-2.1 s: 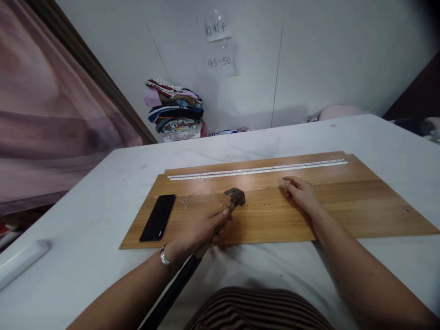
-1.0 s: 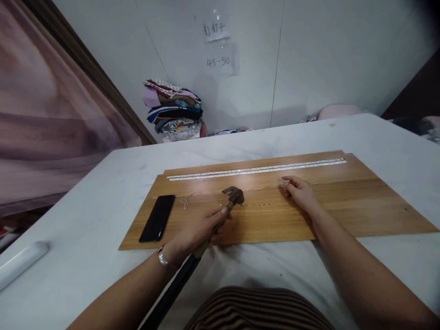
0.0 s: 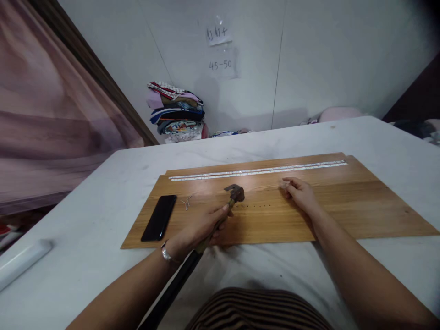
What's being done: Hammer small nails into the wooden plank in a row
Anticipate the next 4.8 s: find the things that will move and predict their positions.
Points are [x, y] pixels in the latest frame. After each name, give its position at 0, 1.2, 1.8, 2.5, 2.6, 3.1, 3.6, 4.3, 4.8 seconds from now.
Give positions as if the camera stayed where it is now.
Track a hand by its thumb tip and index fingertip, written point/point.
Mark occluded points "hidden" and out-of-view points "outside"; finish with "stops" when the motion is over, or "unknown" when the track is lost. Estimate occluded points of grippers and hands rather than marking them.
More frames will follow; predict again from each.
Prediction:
claw hammer with yellow and black handle: [201, 247] [295, 215] [306, 232] [295, 236] [295, 236] [293, 238] stops
left hand: [228, 205]/[231, 217] [265, 180]/[271, 184] [215, 207]/[218, 214] [213, 213]/[212, 216] stops
right hand: [286, 186]/[282, 181] [275, 196]/[261, 182] [271, 209]/[262, 204] [262, 217]/[250, 202] [262, 219]/[249, 202] [260, 220]/[249, 202] [259, 221]/[251, 211] stops

